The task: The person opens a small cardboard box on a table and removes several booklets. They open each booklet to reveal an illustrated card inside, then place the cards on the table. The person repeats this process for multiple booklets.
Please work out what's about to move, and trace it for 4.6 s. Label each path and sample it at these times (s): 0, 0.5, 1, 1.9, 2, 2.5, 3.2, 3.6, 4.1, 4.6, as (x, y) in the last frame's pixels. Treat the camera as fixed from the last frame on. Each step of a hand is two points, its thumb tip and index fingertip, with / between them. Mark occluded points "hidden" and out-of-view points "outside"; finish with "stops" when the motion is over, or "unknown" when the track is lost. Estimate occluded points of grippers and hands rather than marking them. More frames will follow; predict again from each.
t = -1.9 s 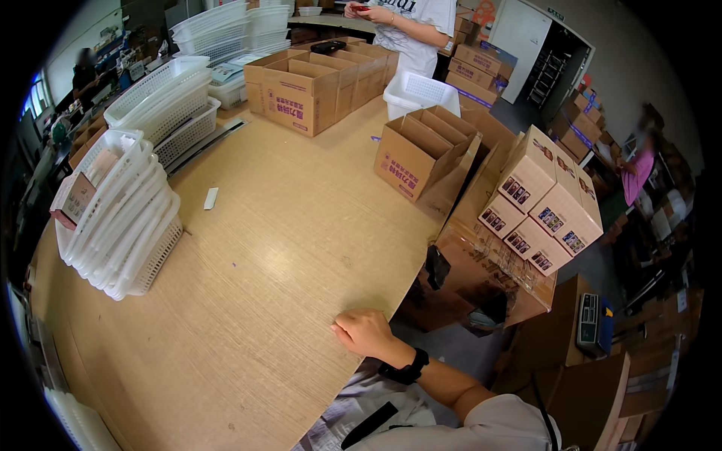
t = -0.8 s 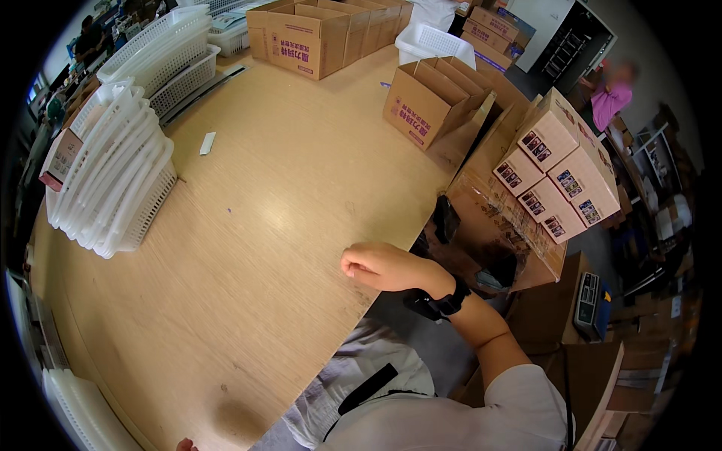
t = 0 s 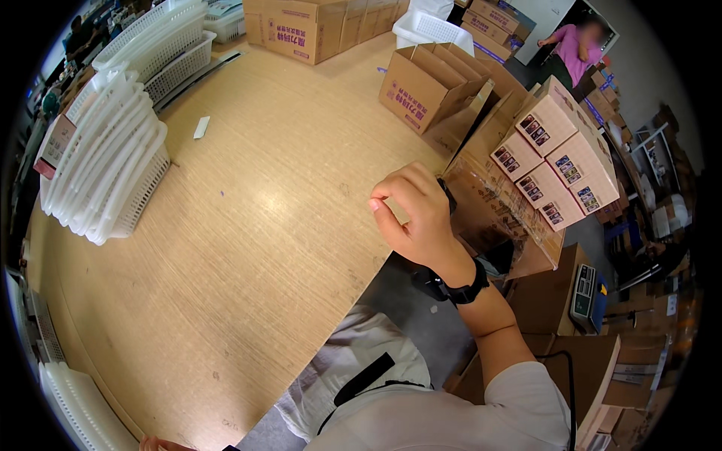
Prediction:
right hand: (380, 199)/(381, 198) (421, 171)/(423, 171) (458, 188)/(460, 189) (512, 212)/(513, 216) (512, 213)/(513, 216) (586, 207)/(602, 198) (592, 176)/(614, 183) (589, 174)/(616, 170) (540, 131)/(529, 96) (542, 159)/(539, 125)

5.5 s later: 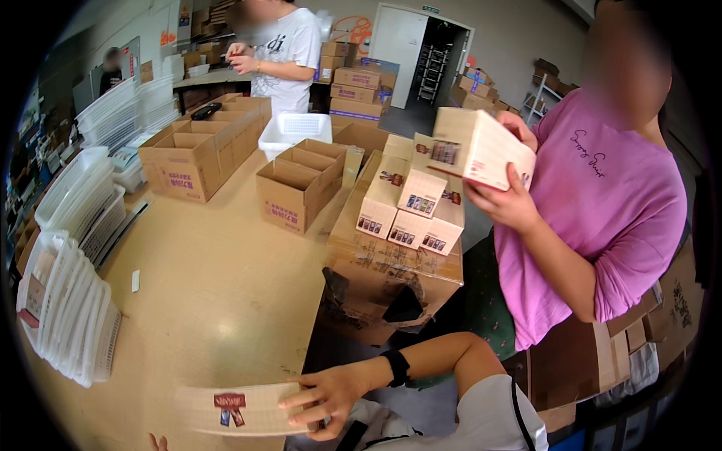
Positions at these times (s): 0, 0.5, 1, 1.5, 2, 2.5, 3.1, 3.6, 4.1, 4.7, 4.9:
small beige cardboard box with red logo: (243, 410) (251, 416) (257, 402) (249, 404) stops
left hand: outside/(166, 442) outside/(204, 430) outside/(222, 435) (239, 446)/(217, 421) (252, 438)/(230, 399) (251, 440)/(226, 397) (242, 435)/(225, 398) (240, 431)/(226, 397) (241, 435)/(227, 394) stops
right hand: (307, 424)/(312, 431) (311, 409)/(318, 418) (316, 378)/(319, 385) (314, 392)/(282, 376) (299, 399)/(259, 373) (293, 406)/(249, 379) (296, 409)/(247, 382) stops

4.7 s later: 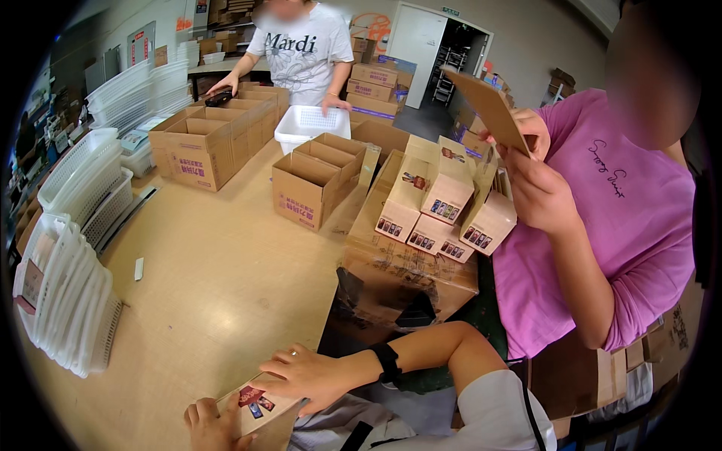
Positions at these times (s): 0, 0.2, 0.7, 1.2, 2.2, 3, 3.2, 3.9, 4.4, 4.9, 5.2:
small beige cardboard box with red logo: (253, 404) (254, 402) (255, 404) (240, 411) (225, 392) (230, 390) stops
left hand: (245, 435)/(234, 393) (245, 436)/(234, 393) (243, 430)/(234, 393) (233, 430)/(225, 397) outside/(234, 418) outside/(239, 419) stops
right hand: (304, 412)/(254, 382) (305, 413)/(255, 381) (313, 409)/(257, 383) (271, 428)/(231, 405) (237, 393)/(235, 382) (252, 382)/(244, 377) (244, 379)/(240, 368) (255, 374)/(249, 376) (246, 383)/(245, 379) stops

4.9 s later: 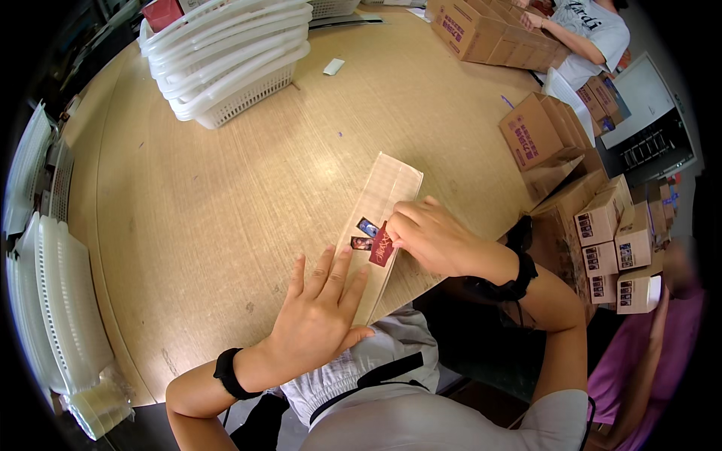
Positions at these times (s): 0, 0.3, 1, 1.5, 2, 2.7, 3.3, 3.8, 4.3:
small beige cardboard box with red logo: (375, 238) (375, 238) (375, 237) (375, 236) (371, 235) (373, 230) (370, 240) (350, 235) (350, 232)
left hand: (374, 336)/(360, 272) (373, 335)/(360, 273) (374, 336)/(361, 273) (348, 329)/(356, 268) (338, 306)/(343, 241) (344, 286)/(344, 220) (342, 251)/(347, 212) (303, 216)/(319, 197) (315, 220)/(318, 219)
right hand: (399, 240)/(401, 239) (395, 243)/(402, 240) (399, 245)/(399, 243) (397, 248)/(405, 247) (399, 259)/(404, 257) (390, 271)/(390, 265) (396, 274)/(403, 268) (395, 276)/(392, 261) (369, 273)/(373, 266)

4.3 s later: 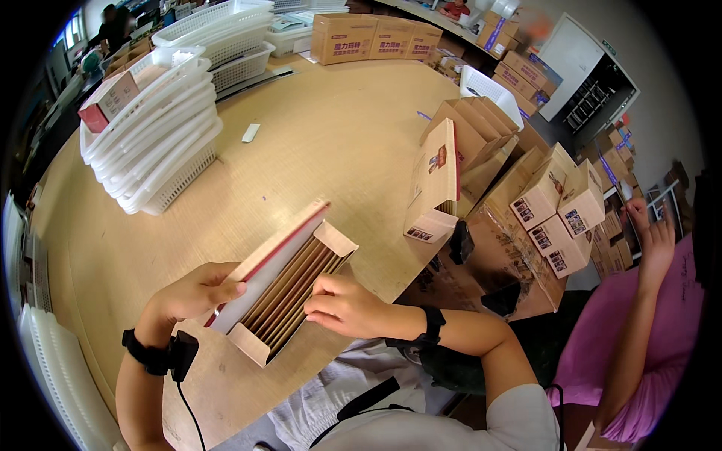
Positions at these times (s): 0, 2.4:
small beige cardboard box with red logo: (282, 288) (226, 351)
left hand: (247, 284)/(255, 282) (255, 387)/(270, 363)
right hand: (310, 319)/(311, 312) (325, 294)/(328, 289)

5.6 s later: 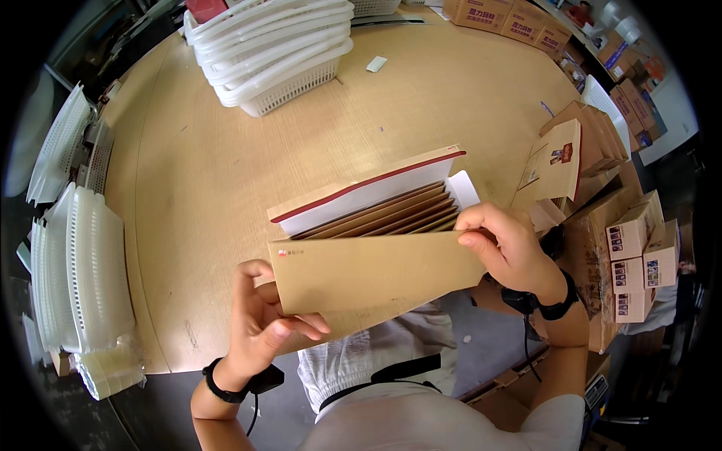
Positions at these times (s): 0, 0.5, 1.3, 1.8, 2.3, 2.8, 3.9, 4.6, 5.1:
tan paper envelope booklet: (378, 271) (378, 303) (296, 265) (282, 266) (276, 269) (275, 271) (304, 275) stops
left hand: (283, 322)/(286, 277) (351, 352)/(375, 296) (335, 321)/(348, 291) (323, 317)/(335, 292) (321, 317)/(333, 295) (318, 315)/(328, 295) (342, 330)/(351, 313) (335, 332)/(351, 305) (331, 332)/(346, 303)
right hand: (460, 238)/(465, 229) (444, 279)/(446, 288) (363, 315)/(338, 244) (357, 281)/(321, 256) (346, 276)/(308, 252) (340, 286)/(294, 275) (349, 268)/(342, 263) (349, 271)/(343, 261) (356, 260)/(332, 252)

